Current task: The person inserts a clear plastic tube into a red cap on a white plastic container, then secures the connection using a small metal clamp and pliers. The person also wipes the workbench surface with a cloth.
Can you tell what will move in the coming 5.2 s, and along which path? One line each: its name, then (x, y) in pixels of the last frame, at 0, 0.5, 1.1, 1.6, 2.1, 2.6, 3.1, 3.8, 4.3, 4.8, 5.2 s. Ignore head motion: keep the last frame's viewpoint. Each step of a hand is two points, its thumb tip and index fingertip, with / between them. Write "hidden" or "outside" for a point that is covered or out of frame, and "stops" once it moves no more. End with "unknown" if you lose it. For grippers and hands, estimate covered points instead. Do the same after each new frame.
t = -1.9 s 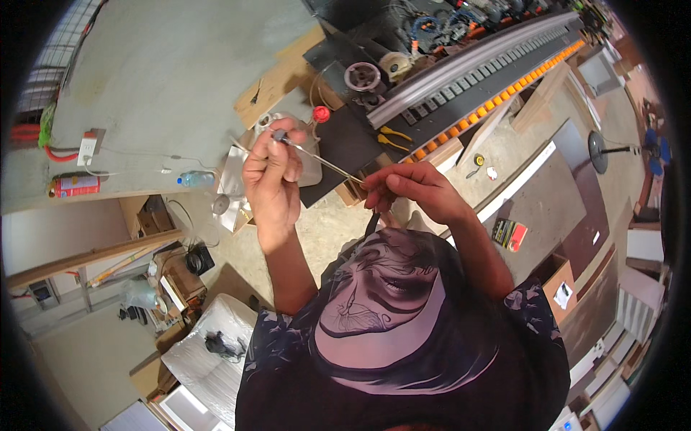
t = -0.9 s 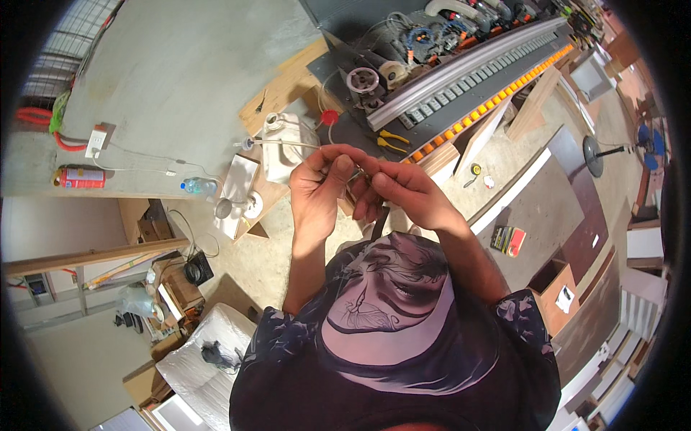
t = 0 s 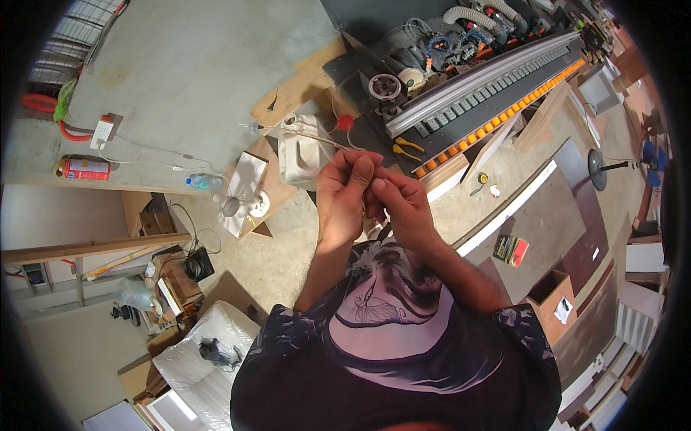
small grey plastic valve: (254, 127) (265, 138) (333, 107) (368, 135) (380, 153) (389, 155) hidden hidden hidden hidden hidden
clear tube with brass fitting: (314, 137) (325, 144) (383, 153) (396, 170) (421, 195) (407, 195) hidden hidden hidden hidden (508, 180)
left hand: (363, 158)/(374, 161) (363, 155)/(369, 157) (339, 126)/(351, 119) (356, 131)/(372, 123) (385, 159)/(387, 144) (390, 160)/(394, 150) (393, 145)/(400, 145) (424, 163)/(411, 177) (421, 161)/(411, 189) (425, 188)/(421, 176) (360, 123)/(358, 150)
right hand: (377, 182)/(359, 176) (378, 183)/(385, 185) (410, 199)/(414, 201) (414, 172)/(392, 190) (395, 160)/(385, 180) (399, 170)/(395, 187) (410, 175)/(418, 171) (434, 199)/(444, 192) (434, 192)/(437, 184) (437, 194)/(436, 206) (463, 194)/(468, 189)

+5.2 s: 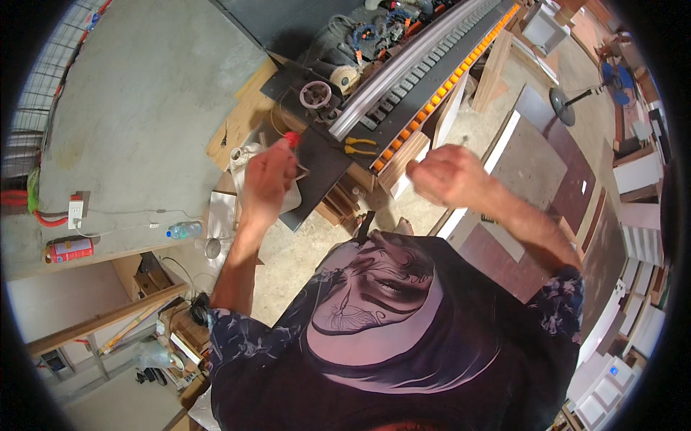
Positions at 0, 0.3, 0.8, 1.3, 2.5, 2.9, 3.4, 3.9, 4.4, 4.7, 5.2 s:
small grey plastic valve: hidden hidden (339, 147) (343, 146) (348, 140) (344, 137) (344, 144) (346, 154) (333, 160) (318, 163) (232, 210)
clear tube with brass fitting: (456, 149) (421, 147) (453, 155) (492, 155) (565, 248) (568, 246) (499, 199) (409, 153) (369, 157) (370, 168) (345, 173)
plain clear plastic tube: (301, 172) hidden hidden hidden hidden hidden hidden (328, 161) (315, 164) (266, 175) (219, 196)
left hand: (289, 142)/(296, 168) (322, 140)/(330, 156) (343, 152)/(343, 137) (349, 153)/(346, 134) (351, 144)/(351, 128) (346, 141)/(345, 123) (352, 157)/(346, 130) (358, 172)/(346, 140) (343, 178)/(330, 146) (316, 180)/(313, 152) (226, 219)/(239, 199)
right hand: (413, 178)/(416, 172) (428, 150)/(408, 147) (462, 113)/(438, 113) (509, 116)/(489, 107) (555, 307)/(562, 303) (559, 312)/(565, 296) (500, 235)/(499, 222) (388, 157)/(389, 146) (351, 161)/(351, 152) (341, 165)/(343, 151) (371, 189)/(375, 178)

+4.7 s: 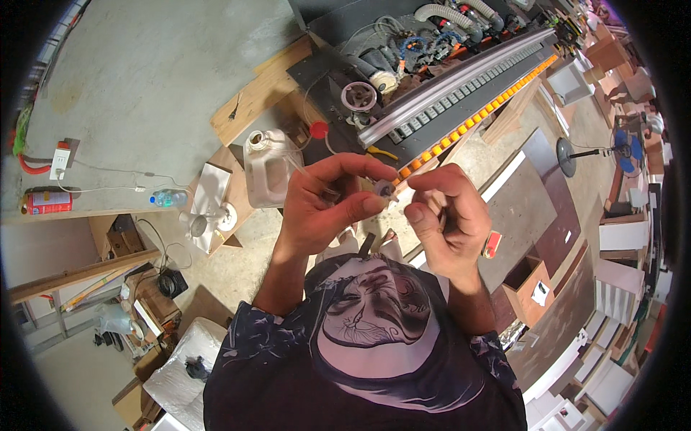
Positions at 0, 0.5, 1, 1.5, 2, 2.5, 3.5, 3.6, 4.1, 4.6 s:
small grey plastic valve: (383, 190) (297, 234) (284, 223) (270, 212) (332, 194) (388, 185) hidden hidden (399, 185) (412, 203)
clear tube with brass fitting: (441, 213) (382, 193) (365, 185) (368, 186) (371, 194) (375, 205) (387, 227) (388, 231) (387, 217) (412, 248)
plain clear plastic tube: (320, 185) (255, 195) (244, 187) (233, 178) (246, 171) (295, 191) (281, 180) (282, 180) (314, 196) (330, 207)
left hand: (380, 208)/(377, 174) (288, 244)/(310, 222) (238, 223)/(271, 200) (260, 213)/(276, 206) (318, 200)/(321, 186) (351, 195)/(352, 165) (334, 181)/(334, 163) (335, 182)/(335, 163) (371, 199)/(371, 169) (387, 203)/(389, 188)
right hand: (410, 201)/(417, 187) (411, 220)/(415, 209) (386, 220)/(390, 201) (392, 224)/(396, 202) (366, 216)/(383, 189) (391, 198)/(386, 174) (480, 316)/(411, 301) (482, 328)/(411, 305) (411, 198)/(398, 176) (410, 215)/(418, 186)

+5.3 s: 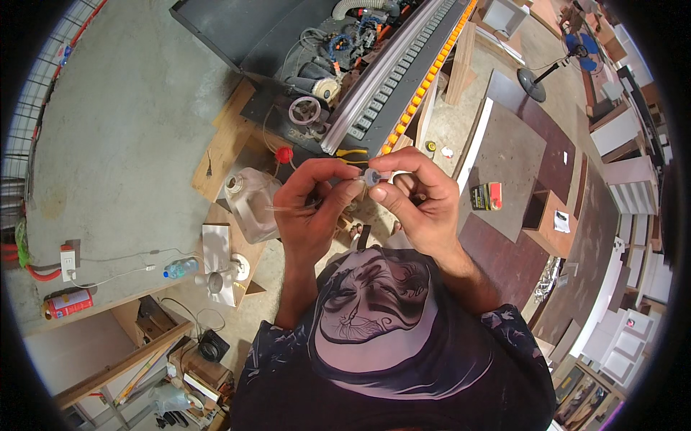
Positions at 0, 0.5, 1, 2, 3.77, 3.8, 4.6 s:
left hand: (353, 183)/(348, 170) (352, 179)/(347, 167) (358, 179)/(354, 166) (364, 184)/(357, 170) (351, 176)/(344, 166) (350, 176)/(344, 165) (348, 169)/(345, 159)
right hand: (375, 196)/(374, 162) (373, 191)/(372, 162) (368, 188)/(368, 164) (387, 176)/(378, 155) (369, 181)/(366, 154) stops

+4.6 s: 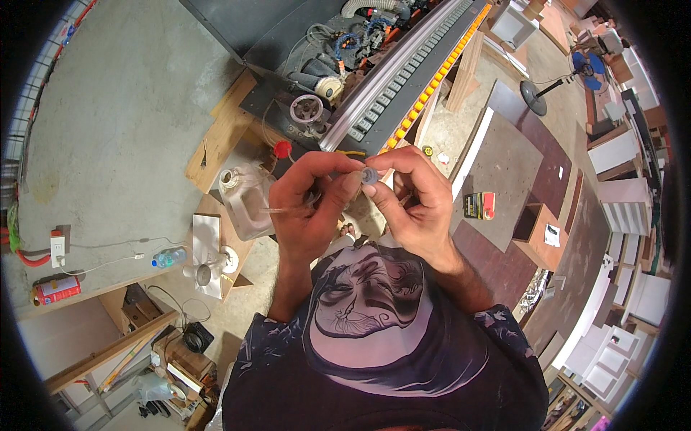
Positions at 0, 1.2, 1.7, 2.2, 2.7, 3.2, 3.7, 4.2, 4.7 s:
yellow-handled pliers: (348, 153) (348, 153) (348, 153) (340, 157) (344, 159) (323, 159) (322, 157) (342, 142) (334, 148)
small grey plastic valve: (369, 176) (333, 174) (318, 183) (317, 173) (303, 170) (315, 150) (312, 151) (336, 133) (322, 144)
plain clear plastic tube: (300, 208) hidden (288, 205) (300, 208) (279, 203) (282, 185) (285, 185) (277, 193) (274, 206)
left hand: (351, 176)/(349, 165) (336, 181)/(336, 164) (324, 186)/(318, 174) (317, 177)/(314, 167) (305, 175)/(300, 168) (318, 159)/(307, 150) (314, 159)/(304, 150) (301, 166)/(300, 162) (294, 177)/(293, 173)
right hand: (371, 188)/(373, 165) (370, 178)/(384, 164) (379, 149)/(370, 142) (355, 172)/(351, 158) (363, 185)/(358, 185) (347, 190)/(341, 175) (351, 185)/(351, 170) (360, 162)/(361, 149) (354, 167)/(355, 155)

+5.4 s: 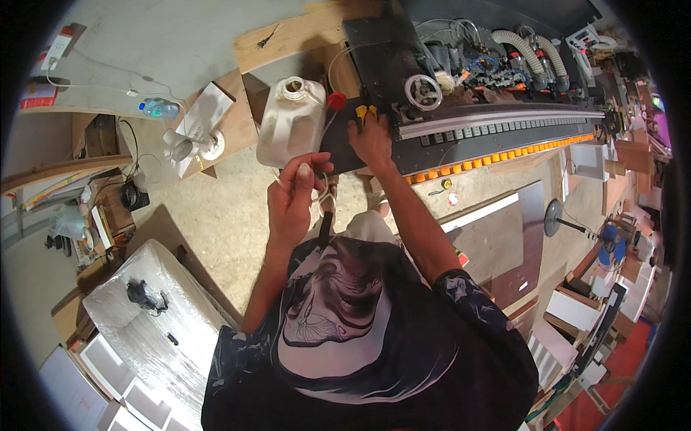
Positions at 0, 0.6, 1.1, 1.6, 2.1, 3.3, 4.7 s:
yellow-handled pliers: (366, 111) (340, 96) (343, 85) (346, 92) (344, 90) (599, 240) (607, 270)
small grey plastic valve: hidden hidden hidden hidden (370, 69) (451, 135) (457, 148)
plain clear plastic tube: (321, 191) (302, 183) (301, 175) (301, 175) (315, 158) (384, 145) (399, 156)
left hand: (307, 164)/(324, 157) (276, 158)/(299, 151) (267, 154)/(292, 150) (265, 149)/(292, 145) (301, 143)/(315, 124) (440, 141)/(438, 129) (453, 154)/(446, 149)
right hand: (352, 126)/(366, 118) (353, 113)/(372, 97) (356, 106)/(374, 98) (358, 112)/(375, 99) (358, 129)/(384, 103) (437, 210)/(434, 182) (449, 215)/(440, 191)

